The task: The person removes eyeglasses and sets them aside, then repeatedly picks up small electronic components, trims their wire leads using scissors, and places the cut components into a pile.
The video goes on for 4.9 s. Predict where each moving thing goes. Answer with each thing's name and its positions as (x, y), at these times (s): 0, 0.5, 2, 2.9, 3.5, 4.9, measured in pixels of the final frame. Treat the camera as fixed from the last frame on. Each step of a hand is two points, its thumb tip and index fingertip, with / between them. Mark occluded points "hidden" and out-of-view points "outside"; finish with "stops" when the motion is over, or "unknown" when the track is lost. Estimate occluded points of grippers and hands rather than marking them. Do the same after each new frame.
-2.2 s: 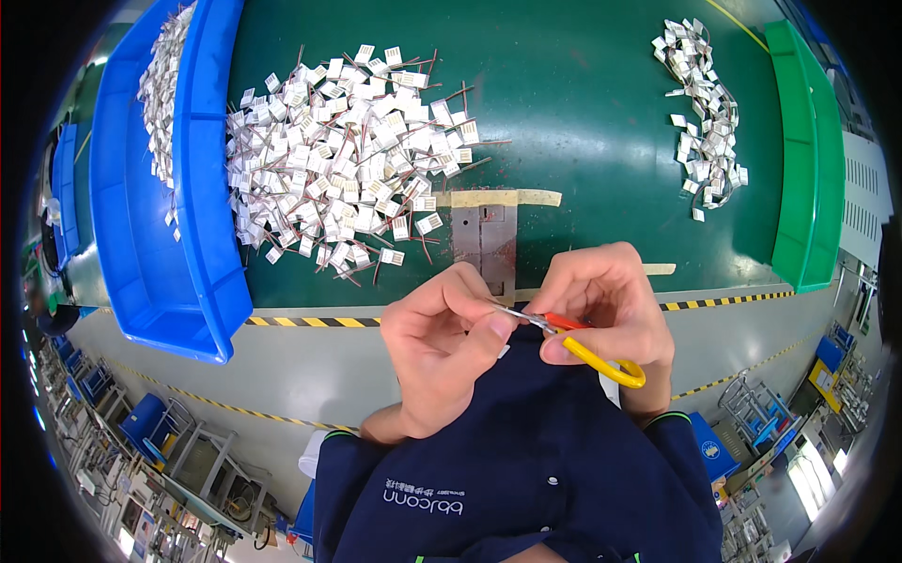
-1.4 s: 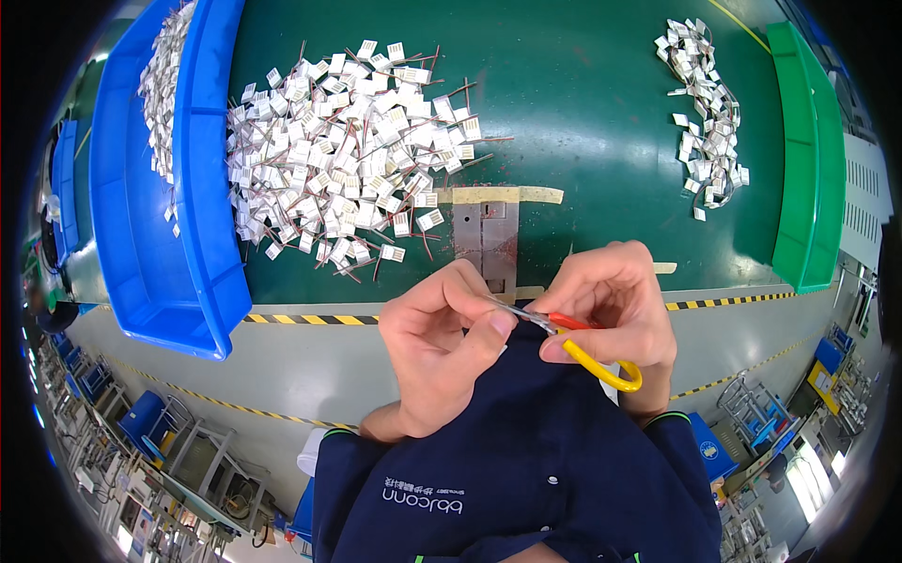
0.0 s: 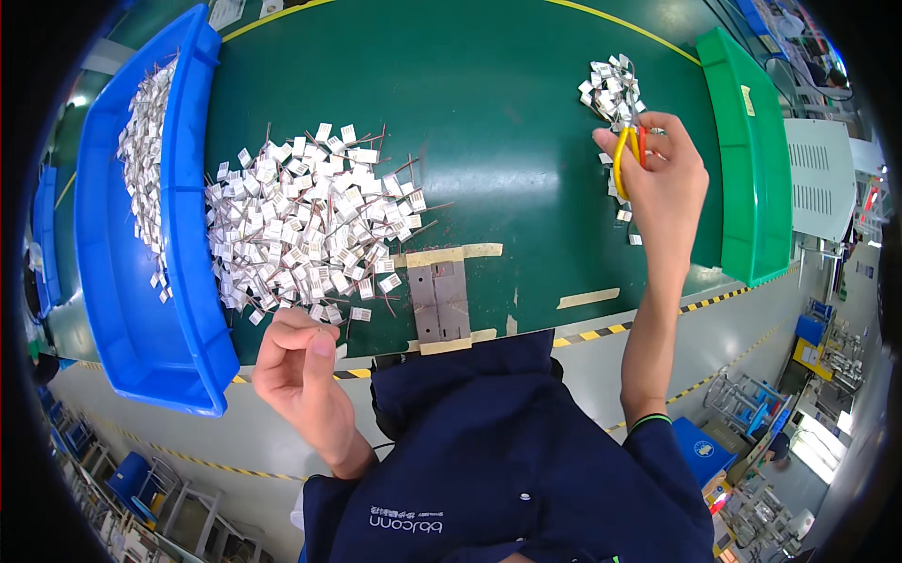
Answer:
scissors with yellow and orange handles: (630, 144) (699, 161) (478, 259) (463, 242) (467, 243) (503, 311)
white connector with wire leads: hidden (677, 139) (443, 275) stops
left hand: (327, 333)/(325, 347) (327, 300)/(317, 294) (433, 306)/(430, 296) (433, 309)/(428, 317) (438, 320)/(429, 329) (434, 328)/(428, 346)
right hand: (612, 133)/(640, 127) (678, 146)/(698, 147) (469, 267)/(464, 235) (451, 264)/(460, 210) (459, 261)/(462, 214) (494, 309)/(491, 306)

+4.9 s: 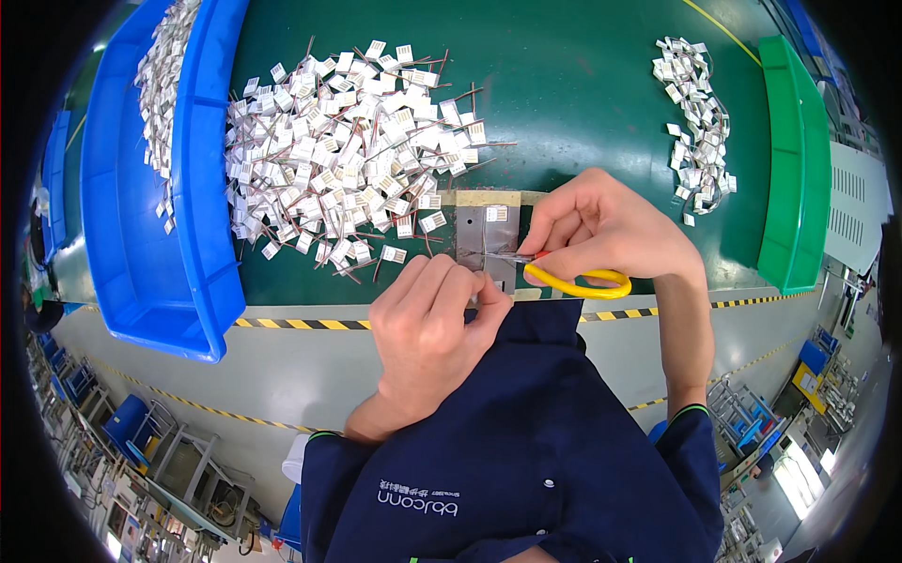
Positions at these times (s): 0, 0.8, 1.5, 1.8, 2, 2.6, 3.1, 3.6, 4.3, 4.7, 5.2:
scissors with yellow and orange handles: (552, 270) (561, 247) (554, 266) (550, 267) (540, 267) (570, 264) (557, 277) (549, 281) (537, 297) (532, 303) (565, 322)
white connector with wire leads: (496, 287) (505, 297) (517, 283) (517, 293) (511, 288) (520, 271) (510, 270) (505, 274) (501, 293) (499, 298) (494, 328)
left hand: (471, 280)/(465, 299) (493, 281)/(483, 276) (497, 300)/(493, 286) (503, 305)/(499, 297) (494, 294)/(491, 289) (491, 286)/(479, 257) (492, 284)/(485, 263) (491, 281)/(484, 269) (480, 279)/(479, 271) (482, 283)/(480, 280) (489, 299)/(480, 306)
right hand: (544, 265)/(538, 262) (536, 278)/(541, 220) (522, 286)/(528, 232) (526, 304)/(518, 242) (519, 298)/(513, 240) (532, 282)/(547, 224) (516, 281)/(543, 226) (509, 290)/(535, 232) (497, 305)/(528, 252) (494, 312)/(523, 258) (550, 326)/(539, 297)

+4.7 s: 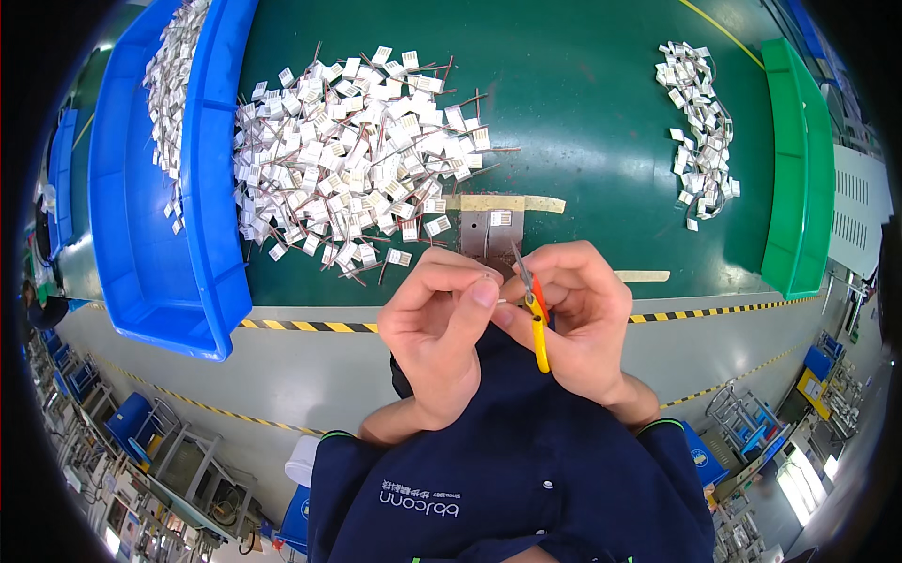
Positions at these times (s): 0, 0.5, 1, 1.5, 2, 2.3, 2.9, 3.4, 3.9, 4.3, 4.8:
scissors with yellow and orange handles: (534, 307) (567, 325) (565, 325) (560, 324) (580, 287) (590, 270) (572, 270) (558, 247) (558, 261) (569, 264) (567, 273)
white connector with wire leads: (502, 301) (496, 330) (494, 337) (492, 338) (489, 323) hidden hidden hidden hidden hidden hidden
white connector with wire leads: (500, 218) (500, 218) (500, 218) (500, 218) (500, 218) (500, 218) (499, 218) (523, 250) (523, 272) (523, 277) (529, 299)
left hand: (485, 286)/(483, 283) (491, 302)/(483, 308) (495, 303)/(481, 312) (492, 304)/(478, 314) (489, 299)/(475, 309) (474, 268)/(413, 210) (460, 259)/(461, 243) (475, 280)/(476, 269) (500, 286)/(497, 275) (495, 298)/(484, 289) (514, 311)/(509, 280)
right hand: (497, 315)/(526, 262) (552, 329)/(541, 300) (552, 323)/(537, 307) (551, 325)/(535, 307) (563, 288)/(552, 264) (570, 268)/(569, 253) (554, 260)/(549, 247) (535, 259)/(548, 215) (534, 277)/(541, 233) (534, 282)/(543, 234) (542, 300)/(538, 254)

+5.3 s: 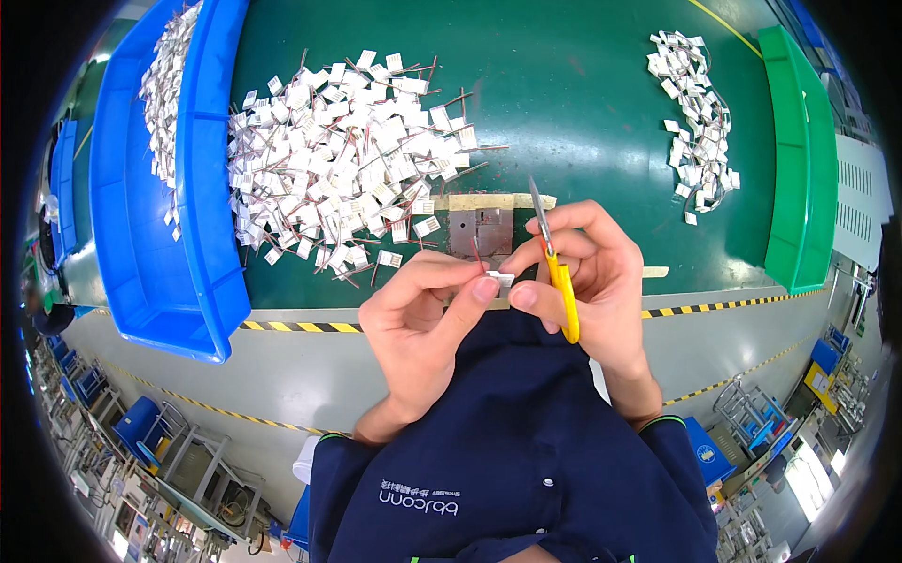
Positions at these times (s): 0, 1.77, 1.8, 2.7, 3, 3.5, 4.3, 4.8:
scissors with yellow and orange handles: (555, 265) (565, 318) (567, 318) (561, 326) (567, 288) (540, 303) (567, 294) (554, 309)
white connector with wire leads: (499, 279) (494, 334) (495, 335) (491, 328) (490, 326) (501, 301) (515, 285) (511, 299)
left hand: (488, 289)/(478, 267) (495, 306)/(485, 307) (495, 307)/(484, 308) (495, 312)/(475, 322) (490, 301)/(476, 314) (485, 288)/(485, 288) (498, 289)/(498, 269) (494, 290)/(490, 277)
right hand: (516, 281)/(535, 229) (547, 331)/(538, 288) (553, 325)/(543, 292) (555, 330)/(541, 310) (550, 292)/(543, 265) (501, 316)/(517, 266) (521, 300)/(550, 251) (512, 309)/(533, 268)

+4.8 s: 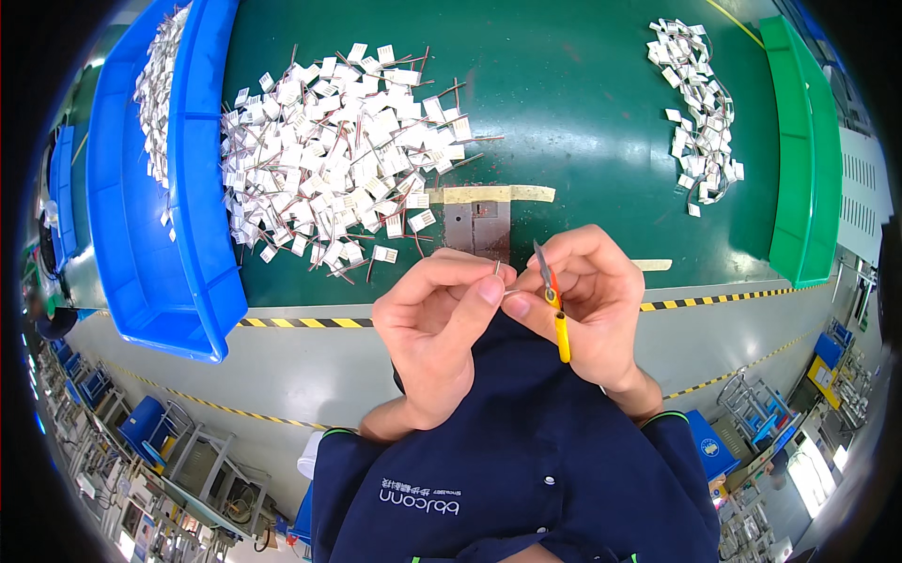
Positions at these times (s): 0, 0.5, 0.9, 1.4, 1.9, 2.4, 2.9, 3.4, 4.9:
scissors with yellow and orange handles: (554, 303) (544, 306) (677, 160) (693, 121) (793, 171) (792, 195) (770, 192) (764, 235) (770, 217)
white connector with wire leads: (510, 293) (497, 297) (454, 298) (473, 293) (484, 290) (341, 251) hidden hidden hidden
wire with a white connector at each end: hidden hidden hidden hidden hidden (775, 158) (749, 174) (738, 240) (751, 187)
wire with a white connector at each end: hidden hidden hidden hidden hidden hidden (669, 155) (677, 256) (677, 199)
left hand: (492, 284)/(488, 271) (486, 279)/(481, 272) (436, 276)/(431, 275) (461, 269)/(454, 267) (474, 267)/(467, 263) (313, 241)/(315, 223) (517, 252)/(510, 219) (643, 235)/(656, 207) (656, 253)/(671, 194)
right hand: (511, 303)/(533, 261) (508, 308)/(524, 263) (662, 153)/(687, 124) (677, 117)/(701, 97) (782, 142)/(807, 143) (791, 172)/(808, 157) (763, 183)/(772, 147) (760, 258)/(763, 185) (756, 200)/(777, 179)

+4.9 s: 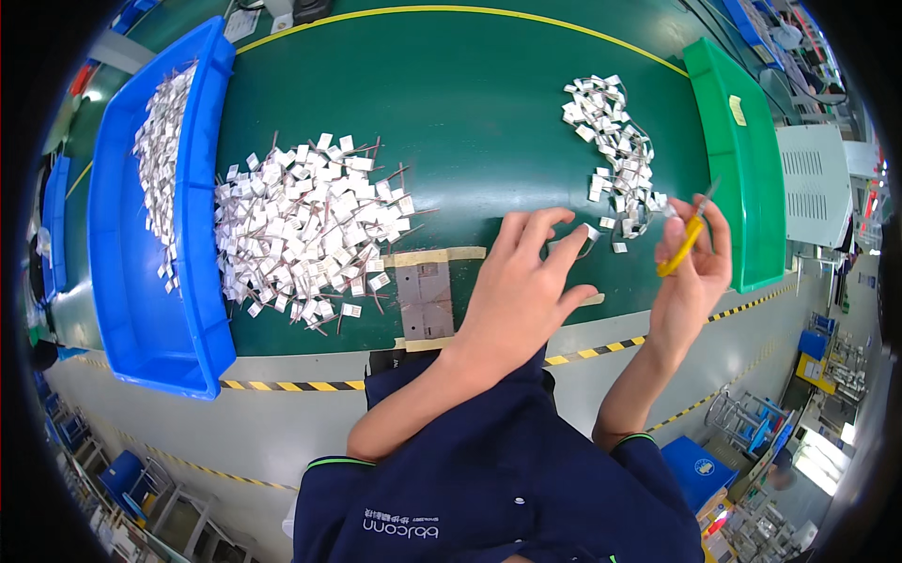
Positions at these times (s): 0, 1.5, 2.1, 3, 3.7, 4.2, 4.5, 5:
scissors with yellow and orange handles: (689, 232) (458, 264) (452, 251) (469, 263) (489, 307) stops
wire with a white connector at each end: (667, 211) (426, 273) (430, 268) stops
wire with a white connector at each end: (589, 236) (552, 222) stops
left hand: (583, 287)/(587, 234) (416, 302)/(412, 289) (416, 301)/(411, 299) (422, 328)/(413, 328) (425, 329)/(414, 330) (424, 329)/(413, 328) (423, 329)/(414, 329) (439, 335)/(430, 333)
right hand: (671, 221)/(693, 197) (447, 269)/(446, 241) (443, 262)/(443, 226) (460, 278)/(456, 243) (483, 301)/(482, 305) stops

